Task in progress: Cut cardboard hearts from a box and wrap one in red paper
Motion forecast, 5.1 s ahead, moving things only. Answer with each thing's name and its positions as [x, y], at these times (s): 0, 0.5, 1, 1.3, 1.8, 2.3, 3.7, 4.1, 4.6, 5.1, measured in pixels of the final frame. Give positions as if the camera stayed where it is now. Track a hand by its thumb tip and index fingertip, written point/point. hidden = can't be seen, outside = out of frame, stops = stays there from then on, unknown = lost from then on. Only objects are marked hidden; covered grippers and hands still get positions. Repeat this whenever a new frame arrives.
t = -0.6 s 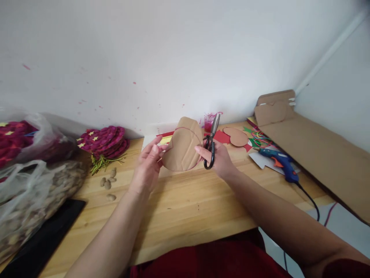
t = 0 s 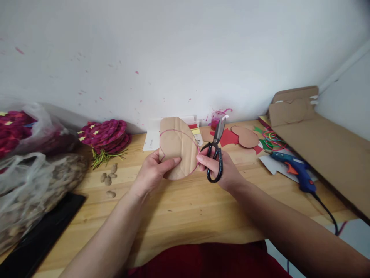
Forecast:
black-handled scissors: [215, 148] [213, 152] [216, 150] [201, 163] [202, 165] stops
cardboard heart with red outline: [178, 150] [175, 154] [175, 155] [165, 149] [167, 152] [167, 153] [166, 152] [166, 152] [169, 154] [169, 154]
left hand: [181, 159]/[178, 149] [179, 154]/[175, 148] [179, 156]/[174, 148] [169, 149]/[163, 142] [172, 150]/[167, 142] [172, 149]/[168, 145] [169, 149]/[166, 142] [170, 149]/[166, 143] [174, 151]/[170, 144] [174, 151]/[170, 145]
right hand: [195, 156]/[200, 159] [193, 161]/[199, 165] [196, 156]/[200, 162] [187, 169]/[199, 173] [189, 167]/[198, 172] [189, 166]/[196, 172] [190, 165]/[205, 176] [189, 166]/[203, 174] stops

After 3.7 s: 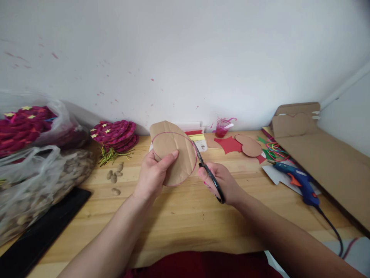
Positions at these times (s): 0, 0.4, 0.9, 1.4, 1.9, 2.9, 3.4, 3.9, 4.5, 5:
left hand: [178, 151]/[174, 145] [178, 151]/[174, 146] [182, 153]/[177, 147] [182, 153]/[177, 148] [182, 153]/[176, 146] [180, 152]/[175, 146] [179, 152]/[174, 145] [177, 153]/[172, 145] [184, 157]/[181, 150] [183, 157]/[179, 149]

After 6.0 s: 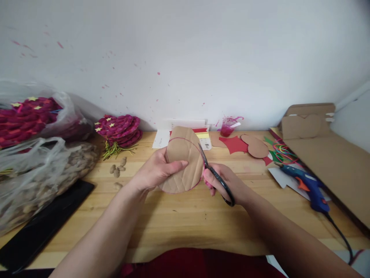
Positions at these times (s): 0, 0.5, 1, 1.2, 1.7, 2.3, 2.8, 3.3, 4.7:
cardboard heart with red outline: [183, 161] [183, 160] [181, 160] [180, 160] [182, 165] [182, 166] [179, 166] [182, 172] [180, 177]
left hand: [191, 164]/[190, 152] [191, 163]/[189, 151] [189, 164]/[187, 153] [188, 164]/[186, 154] [189, 168]/[189, 160] [188, 170]/[191, 160] [186, 172]/[191, 160] [190, 178]/[197, 168] [188, 187]/[193, 177]
right hand: [201, 172]/[209, 183] [202, 170]/[215, 184] [200, 173]/[216, 185] [200, 173]/[216, 185] [198, 176]/[209, 184] [200, 176]/[211, 186] [199, 177]/[211, 185] [201, 178]/[216, 187] [202, 181]/[217, 186]

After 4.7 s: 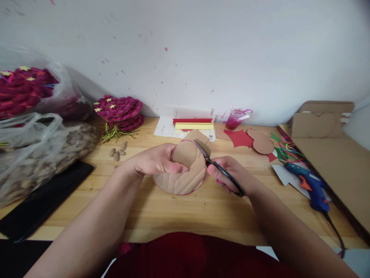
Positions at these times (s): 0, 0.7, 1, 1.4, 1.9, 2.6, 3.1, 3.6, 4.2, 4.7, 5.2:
black-handled scissors: [214, 164] [222, 153] [219, 155] [223, 155] [223, 156] [223, 157] [220, 159] [217, 160] [220, 159] [217, 163] [217, 164]
cardboard heart with red outline: [183, 165] [194, 141] [191, 141] [191, 145] [190, 145] [188, 144] [183, 143] [180, 142] [180, 145] [177, 146] [175, 149]
left hand: [190, 176]/[196, 167] [177, 123]/[181, 127] [190, 137]/[188, 134] [197, 144]/[188, 134] [196, 144]/[188, 134] [195, 142]/[185, 129] [190, 140]/[182, 125] [185, 141]/[180, 129] [186, 145]/[183, 134] [179, 147]/[178, 135] [177, 151]/[177, 140]
right hand: [204, 172]/[219, 178] [208, 155]/[219, 165] [206, 156]/[215, 166] [210, 151]/[215, 168] [216, 150]/[215, 169] [213, 152]/[218, 171] [209, 157]/[221, 173] [205, 161]/[218, 173] [207, 161]/[222, 175] [204, 166]/[221, 177] [203, 169]/[222, 177]

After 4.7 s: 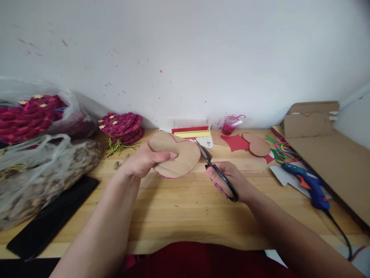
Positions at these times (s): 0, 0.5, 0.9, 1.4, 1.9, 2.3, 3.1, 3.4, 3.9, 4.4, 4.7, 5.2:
black-handled scissors: [214, 168] [214, 170] [212, 170] [215, 167] [224, 154] [232, 151] [214, 164] stops
cardboard heart with red outline: [176, 155] [174, 158] [173, 159] [174, 158] [183, 165] [198, 150] [184, 141] stops
left hand: [178, 156]/[176, 145] [176, 160]/[176, 149] [175, 161]/[175, 151] [176, 160]/[176, 148] [185, 168]/[186, 155] [194, 155]/[194, 150] [187, 147]/[181, 136] stops
right hand: [202, 172]/[220, 182] [202, 175]/[221, 182] [201, 175]/[220, 181] [203, 172]/[219, 177] [207, 161]/[215, 166] [209, 156]/[215, 157] [205, 163]/[208, 177] [206, 164]/[208, 177] [204, 164]/[207, 177] [203, 165]/[207, 178] [202, 168]/[215, 178] [202, 167]/[217, 179]

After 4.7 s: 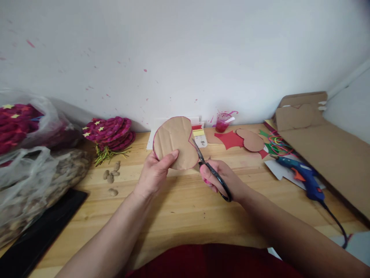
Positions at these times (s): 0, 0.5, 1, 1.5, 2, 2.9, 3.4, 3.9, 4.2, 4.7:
black-handled scissors: [208, 168] [208, 168] [207, 169] [203, 171] [203, 173] [203, 173] [202, 173] [204, 173] [199, 180] [223, 153]
cardboard heart with red outline: [175, 143] [174, 144] [174, 143] [170, 147] [167, 146] [168, 147] [167, 148] [169, 142] [159, 139] [187, 162]
left hand: [178, 151]/[172, 137] [178, 151]/[173, 137] [177, 149]/[171, 135] [176, 148]/[165, 133] [174, 147]/[166, 136] [176, 148]/[170, 138] [175, 148]/[166, 135] [169, 144]/[165, 135] [158, 138]/[155, 134] [188, 159]/[186, 154]
right hand: [195, 171]/[210, 180] [195, 171]/[213, 180] [195, 172]/[214, 179] [191, 179]/[208, 183] [191, 182]/[205, 184] [192, 180]/[208, 184] [189, 180]/[208, 185] [191, 182]/[208, 182] [190, 194]/[207, 189] [202, 159]/[209, 161]

